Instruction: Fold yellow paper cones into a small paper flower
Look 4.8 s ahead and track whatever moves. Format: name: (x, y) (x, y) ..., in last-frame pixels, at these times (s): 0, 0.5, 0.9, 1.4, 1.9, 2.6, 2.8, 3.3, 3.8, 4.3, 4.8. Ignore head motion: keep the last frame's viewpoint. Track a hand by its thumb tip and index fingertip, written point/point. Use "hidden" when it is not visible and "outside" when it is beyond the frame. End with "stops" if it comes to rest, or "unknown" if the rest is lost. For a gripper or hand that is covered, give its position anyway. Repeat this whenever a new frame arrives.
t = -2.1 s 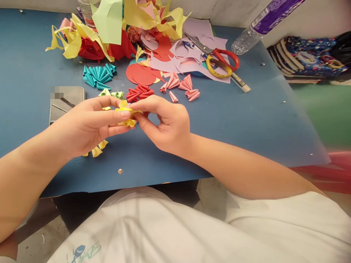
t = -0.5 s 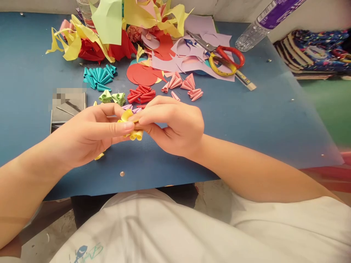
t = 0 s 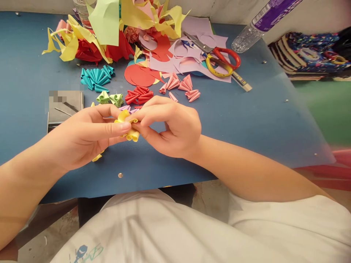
small yellow paper flower: (128, 126) (127, 128) (131, 119) (133, 120) (129, 115) (130, 121) (132, 124) (131, 123) (131, 116) (133, 121) (133, 118)
left hand: (133, 126)/(124, 123) (135, 130)/(123, 126) (133, 123)/(122, 118) (132, 123)/(122, 121) (133, 121)/(128, 104) (131, 123)/(124, 121) (135, 125)/(127, 125) (133, 123)/(127, 123) (130, 116)/(125, 116) (135, 125)/(132, 122) (138, 128)/(138, 113)
right hand: (139, 123)/(141, 132) (139, 129)/(131, 132) (141, 119)/(137, 128) (142, 120)/(137, 128) (144, 120)/(132, 122) (141, 123)/(130, 124) (138, 125)/(130, 127) (136, 120)/(131, 128) (126, 135)/(129, 122) (132, 129)/(133, 132) (131, 125)/(141, 125)

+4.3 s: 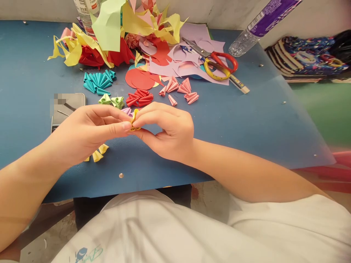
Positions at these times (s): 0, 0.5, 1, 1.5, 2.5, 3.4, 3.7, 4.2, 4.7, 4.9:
small yellow paper flower: (134, 122) (133, 119) (133, 124) (129, 126) (128, 123) (129, 125) (127, 127) (126, 130) (126, 135) (125, 135)
left hand: (135, 125)/(132, 123) (138, 128)/(138, 115) (135, 126)/(136, 123) (132, 126)/(128, 126) (128, 121)/(125, 122) (129, 124)/(126, 127) (128, 124)/(126, 126) (130, 128)/(125, 126) (131, 136)/(119, 131) (133, 137)/(122, 132)
right hand: (132, 130)/(134, 132) (131, 126)/(141, 125) (131, 128)/(138, 129) (134, 127)/(135, 122) (137, 121)/(141, 119) (140, 121)/(138, 125) (137, 124)/(142, 125) (135, 129)/(135, 131) (138, 135)/(137, 144) (137, 136)/(135, 143)

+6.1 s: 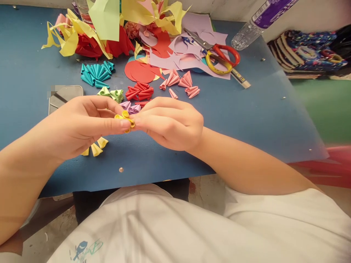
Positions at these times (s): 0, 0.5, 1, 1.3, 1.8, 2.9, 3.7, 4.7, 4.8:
small yellow paper flower: (127, 121) (128, 107) (128, 107) (123, 113) (128, 126) (128, 126) (127, 128) (125, 118) (124, 116)
left hand: (133, 125)/(125, 120) (130, 107)/(122, 102) (130, 109)/(124, 107) (124, 110)/(126, 107) (134, 119)/(128, 119) (138, 121)/(125, 119) (137, 128)/(124, 128) (133, 120)/(119, 117) (131, 118)/(119, 111)
right hand: (138, 126)/(133, 129) (126, 124)/(132, 103) (131, 112)/(134, 102) (139, 103)/(138, 100) (132, 126)/(128, 121) (135, 126)/(128, 125) (135, 128)/(133, 133) (140, 115)/(133, 119) (140, 114)/(131, 118)

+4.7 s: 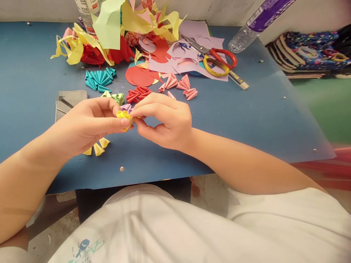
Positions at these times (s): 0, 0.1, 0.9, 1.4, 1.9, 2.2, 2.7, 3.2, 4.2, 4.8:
small yellow paper flower: (125, 119) (124, 118) (128, 123) (127, 124) (122, 119) (125, 120) (126, 116) (126, 119) (130, 128) (127, 128)
left hand: (132, 121)/(119, 118) (130, 120)/(120, 113) (135, 130)/(135, 120) (132, 128)/(132, 123) (127, 126)/(132, 116) (128, 125)/(124, 115) (128, 119)/(124, 118) (130, 125)/(126, 121) (131, 132)/(131, 126) (132, 135)/(137, 122)
right hand: (138, 117)/(132, 120) (139, 116)/(130, 119) (134, 126)/(139, 130) (137, 125)/(138, 133) (133, 132)/(132, 119) (132, 126)/(130, 123) (141, 117)/(132, 115) (133, 122)/(135, 127) (132, 148)/(139, 126) (130, 138)/(130, 130)

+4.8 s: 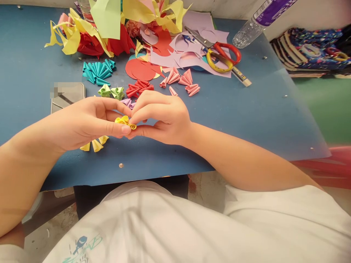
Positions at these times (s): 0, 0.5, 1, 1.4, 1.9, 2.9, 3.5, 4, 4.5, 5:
small yellow paper flower: (126, 123) (124, 114) (126, 122) (127, 118) (125, 119) (123, 126) (124, 122) (125, 115) (126, 120) (124, 118)
left hand: (132, 131)/(137, 117) (128, 119)/(130, 115) (130, 128)/(131, 126) (130, 124)/(131, 123) (131, 126)/(131, 127) (127, 136)/(132, 122) (131, 130)/(133, 123) (126, 114)/(132, 111) (131, 120)/(135, 117) (127, 118)/(132, 115)
right hand: (130, 133)/(130, 125) (135, 111)/(129, 108) (131, 124)/(136, 123) (133, 118)/(137, 122) (134, 119)/(138, 123) (129, 132)/(123, 120) (133, 123)/(130, 121) (142, 105)/(129, 107) (136, 117)/(134, 120) (139, 115)/(126, 117)

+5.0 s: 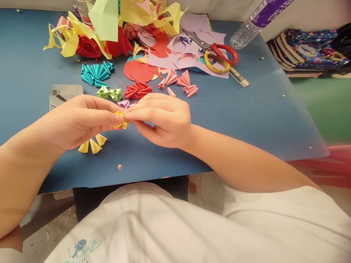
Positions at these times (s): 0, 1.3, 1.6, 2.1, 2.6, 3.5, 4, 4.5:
small yellow paper flower: (121, 120) (124, 113) (124, 108) (127, 105) (126, 104) (123, 115) (123, 121) (127, 120)
left hand: (125, 120)/(130, 117) (131, 109)/(130, 106) (123, 99)/(127, 101) (130, 111)/(128, 98) (127, 106)/(125, 100) (120, 115)/(117, 113) (124, 125)/(116, 120) (126, 122)/(123, 128)
right hand: (137, 116)/(124, 118) (123, 127)/(126, 111) (127, 118)/(128, 110) (127, 116)/(132, 107) (127, 116)/(132, 105) (127, 121)/(127, 110) (130, 125)/(126, 115) (126, 131)/(127, 120)

